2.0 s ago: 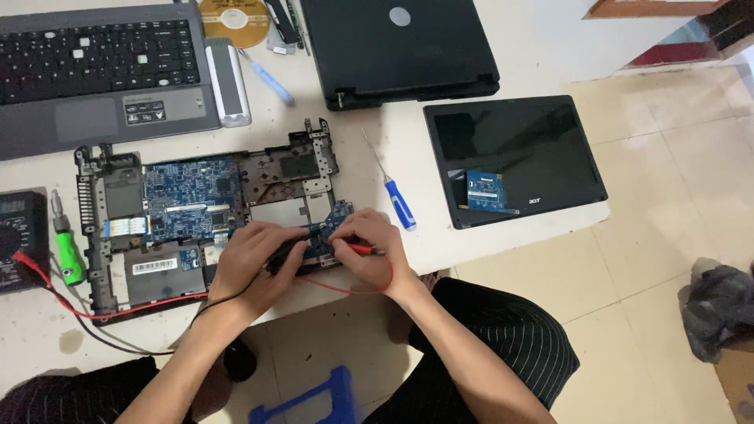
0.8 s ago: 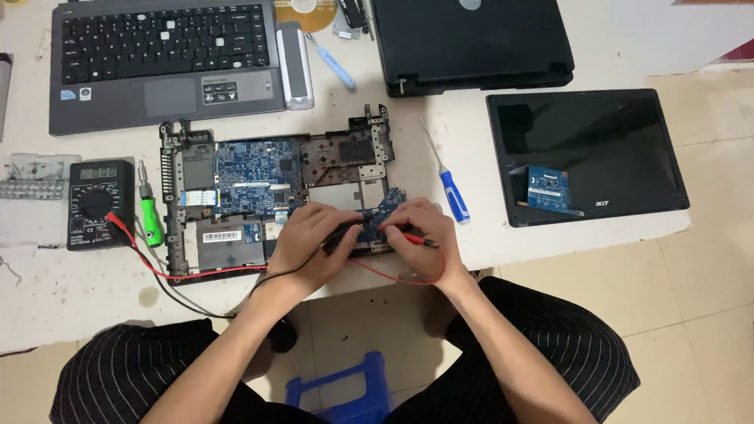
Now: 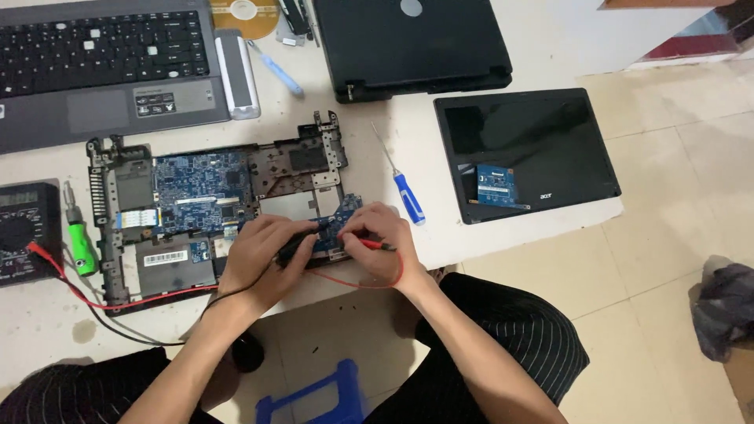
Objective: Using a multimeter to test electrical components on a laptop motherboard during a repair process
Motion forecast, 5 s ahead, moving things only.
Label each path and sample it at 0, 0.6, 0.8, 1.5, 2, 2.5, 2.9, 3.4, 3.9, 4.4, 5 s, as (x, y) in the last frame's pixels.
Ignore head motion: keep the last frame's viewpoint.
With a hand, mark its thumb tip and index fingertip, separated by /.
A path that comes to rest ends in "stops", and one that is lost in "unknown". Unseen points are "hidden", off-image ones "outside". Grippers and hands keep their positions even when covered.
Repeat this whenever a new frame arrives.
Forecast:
black multimeter probe: (292, 245) (292, 246) (293, 245) (293, 244) (294, 246) (287, 245) (290, 244) (299, 243) (292, 248) (277, 249) (263, 251)
left hand: (315, 237)/(315, 225) (317, 236)/(317, 227) (315, 237)/(314, 228) (312, 236)/(315, 227) (314, 237)/(317, 225) (307, 242)/(311, 223) (308, 243)/(313, 223) (316, 241)/(318, 228) (310, 239)/(314, 227) (301, 237)/(305, 234) (284, 240)/(289, 236)

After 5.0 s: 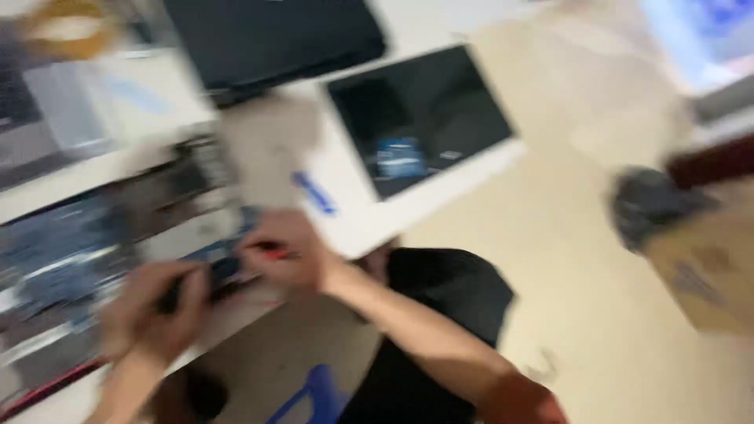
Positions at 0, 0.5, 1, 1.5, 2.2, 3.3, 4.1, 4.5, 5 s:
red multimeter probe: (273, 252) (290, 243) (284, 253) stops
black multimeter probe: (172, 292) (168, 269) (195, 285) (187, 289) stops
left hand: (195, 273)/(199, 267) (191, 257)/(194, 249) (216, 268)/(219, 261) (210, 268)/(209, 262) (211, 266)/(215, 261) (213, 265)/(215, 260) (211, 268)/(210, 261) stops
right hand: (243, 250)/(239, 257) (268, 246)/(262, 244) (248, 255)/(250, 252) (252, 250)/(249, 252) (256, 249)/(252, 251) (253, 249)/(249, 251) (252, 249)/(246, 252) (256, 250)/(252, 252) (255, 253)/(251, 255)

